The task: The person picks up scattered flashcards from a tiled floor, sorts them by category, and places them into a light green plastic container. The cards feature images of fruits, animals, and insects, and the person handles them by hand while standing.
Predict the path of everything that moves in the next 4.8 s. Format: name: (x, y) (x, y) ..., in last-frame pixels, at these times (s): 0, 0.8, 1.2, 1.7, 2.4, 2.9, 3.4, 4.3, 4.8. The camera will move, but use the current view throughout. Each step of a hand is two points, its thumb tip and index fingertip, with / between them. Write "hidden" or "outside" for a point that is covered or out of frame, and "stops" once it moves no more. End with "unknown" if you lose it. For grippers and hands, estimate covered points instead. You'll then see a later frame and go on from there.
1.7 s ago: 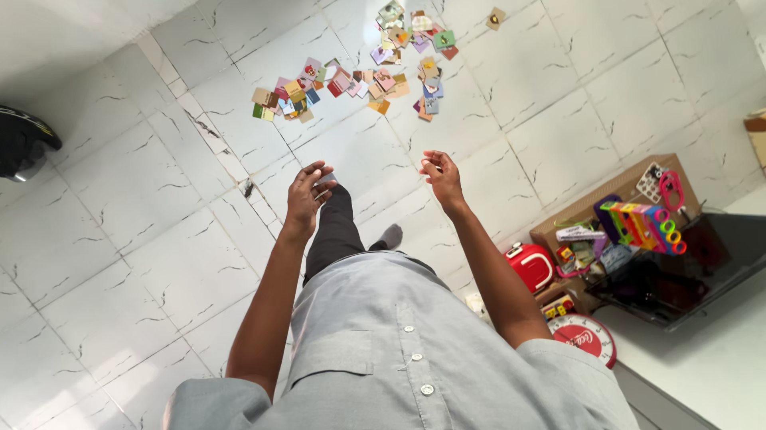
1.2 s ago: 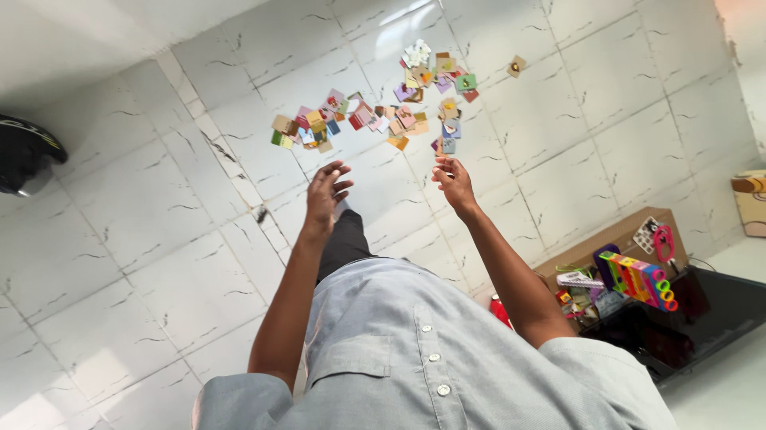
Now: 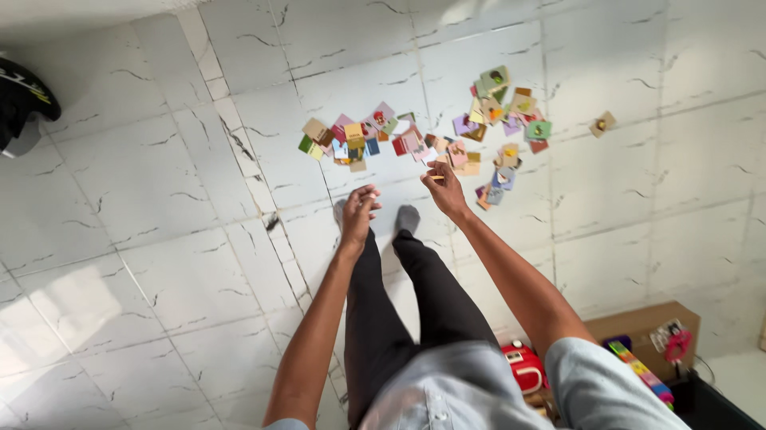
yellow durian flashcard: (354, 135) (354, 135) (361, 130) (355, 113) (352, 113) (351, 135) (396, 217) (430, 375) outside
pink apple flashcard: (342, 128) (342, 128) (360, 117) (363, 107) (364, 96) (370, 113) (451, 221) outside outside
blue parrot flashcard: hidden hidden hidden (368, 121) (377, 115) (390, 137) (445, 213) (453, 356) outside
green cauliflower flashcard: hidden (397, 126) (392, 122) (402, 115) (416, 107) (425, 112) (472, 188) (406, 312) outside
left hand: (371, 195)/(372, 187) (352, 139)/(322, 133) (365, 142)/(346, 128) (361, 124)/(355, 122) (362, 125)/(358, 124) (366, 149)/(359, 140) (408, 227)/(397, 202) (424, 355)/(418, 303) outside/(498, 414)
right hand: (423, 177)/(430, 166) (402, 125)/(412, 101) (393, 122)/(397, 103) (406, 112)/(412, 96) (425, 117)/(428, 118) (437, 126)/(437, 124) (475, 212)/(475, 194) (445, 371)/(456, 326) outside

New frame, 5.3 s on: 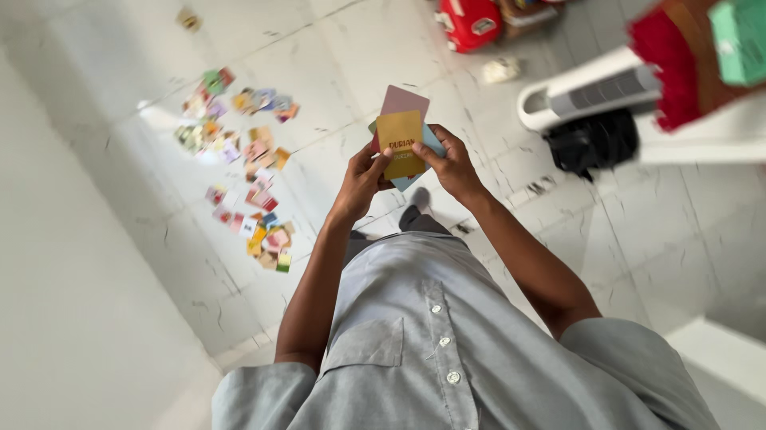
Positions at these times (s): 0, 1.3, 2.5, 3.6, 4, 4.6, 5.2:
yellow durian flashcard: (401, 143) outside outside outside outside outside outside
pink apple flashcard: (403, 107) (668, 54) (746, 1) outside outside outside outside
blue parrot flashcard: (426, 148) (665, 104) (723, 39) outside outside outside outside
green cauliflower flashcard: (373, 128) (642, 49) outside outside outside outside outside
left hand: (388, 149)/(396, 143) (648, 79)/(638, 82) (740, 19)/(723, 24) outside outside outside outside
right hand: (417, 145)/(413, 133) (660, 102)/(658, 97) (743, 71)/(742, 61) outside/(753, 21) outside (723, 50)/(719, 53) (704, 50)/(697, 54)

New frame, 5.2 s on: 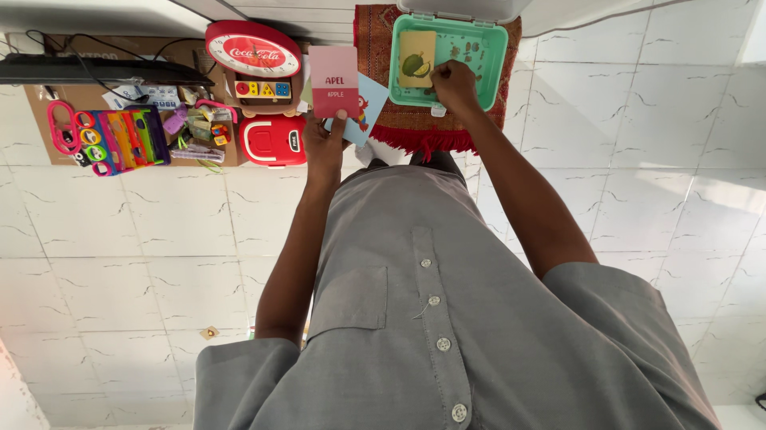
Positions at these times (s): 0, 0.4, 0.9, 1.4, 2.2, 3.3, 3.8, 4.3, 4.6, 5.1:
pink apple flashcard: (334, 81) (344, 78) (351, 84) (387, 82) (381, 84) (479, 55) (437, 60) (418, 64) stops
blue parrot flashcard: (364, 109) (373, 105) (377, 112) (391, 126) hidden (365, 104) (362, 104) (356, 106) (358, 107) (365, 104)
green cauliflower flashcard: (306, 92) (316, 89) (321, 92) (355, 81) (358, 87) (333, 82) (330, 82) (322, 85) (326, 84) (331, 85)
left hand: (343, 110)/(340, 104) (352, 108)/(349, 102) (357, 112)/(356, 104) (384, 112)/(376, 95) (389, 117)/(378, 98) (360, 111)/(348, 93) (358, 110)/(346, 93) (344, 112)/(339, 98) (345, 113)/(339, 100) (351, 115)/(344, 98)
right hand: (435, 73)/(435, 74) (427, 79)/(433, 72) (430, 75)/(438, 64) (401, 105)/(401, 88) (367, 117)/(384, 87) (490, 81)/(494, 75) (451, 86)/(454, 77) (430, 86)/(437, 76) (428, 89)/(435, 71) (431, 86)/(434, 68)

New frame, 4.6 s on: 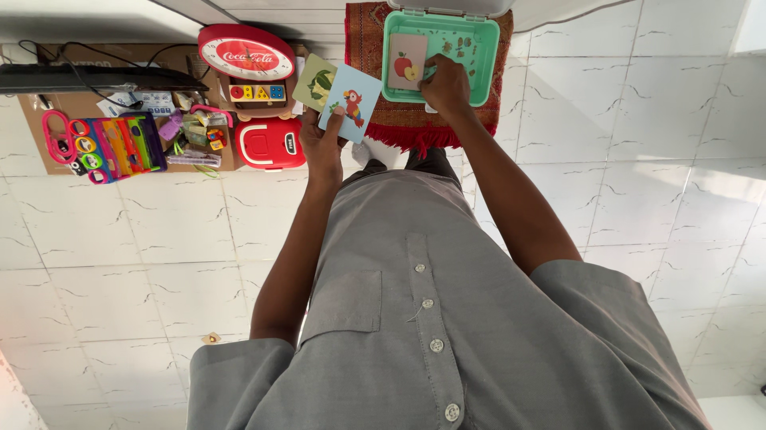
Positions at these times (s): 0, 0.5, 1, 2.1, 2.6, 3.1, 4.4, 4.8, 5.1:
blue parrot flashcard: (351, 104) (357, 101) (377, 89) (465, 63) stops
green cauliflower flashcard: (317, 82) (322, 83) (338, 73) (365, 81) (369, 82) (380, 86) (412, 64) stops
left hand: (337, 110)/(331, 98) (343, 113)/(336, 96) (360, 102)/(353, 90) (377, 104)/(367, 92) (379, 107)/(370, 94) (381, 113)/(377, 93) (347, 129)/(345, 111) (340, 137)/(338, 120) (345, 136)/(344, 118)
right hand: (421, 85)/(427, 67) (423, 82)/(426, 64) (397, 112)/(396, 110) (477, 66)/(488, 44) (461, 77)/(456, 69) (447, 72)/(443, 58) (427, 76)/(433, 64) (426, 73)/(427, 56) (428, 77)/(432, 57)

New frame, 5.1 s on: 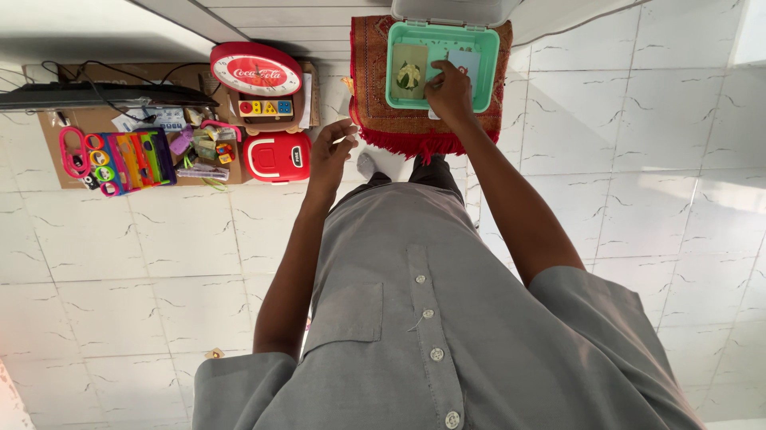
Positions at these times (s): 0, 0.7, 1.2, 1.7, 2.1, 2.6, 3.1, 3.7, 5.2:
left hand: (350, 139)/(348, 123) (376, 128)/(375, 112) (376, 109)/(375, 97) (410, 65)/(407, 53) (417, 113)/(414, 100) (427, 264)/(420, 250) (500, 369)/(498, 361) (534, 407)/(536, 392) (526, 414)/(522, 417)
right hand: (431, 85)/(434, 65) (446, 93)/(452, 86) (484, 67)/(478, 64) (513, 36)/(493, 37) (482, 52)/(465, 63) (461, 154)/(447, 160) (487, 243)/(476, 246) (466, 349)/(458, 346) (417, 380)/(417, 379)

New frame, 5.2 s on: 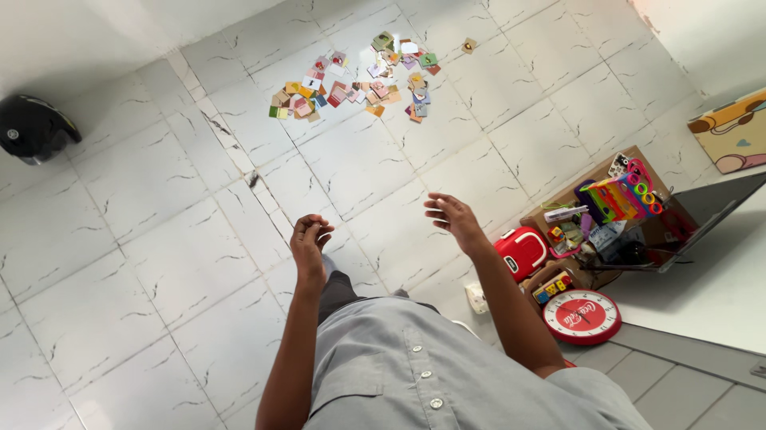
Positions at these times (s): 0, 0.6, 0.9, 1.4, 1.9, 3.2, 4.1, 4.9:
left hand: (315, 223)/(319, 219) (246, 174)/(250, 170) (244, 167)/(247, 162) (228, 98)/(232, 93) (244, 34)/(248, 29) outside (295, 71)/(294, 73) (311, 104)/(292, 101)
right hand: (441, 202)/(430, 197) (390, 155)/(383, 149) (386, 136)/(380, 132) (362, 77)/(357, 74) (351, 35)/(346, 35) outside (326, 60)/(332, 62) (329, 82)/(331, 65)

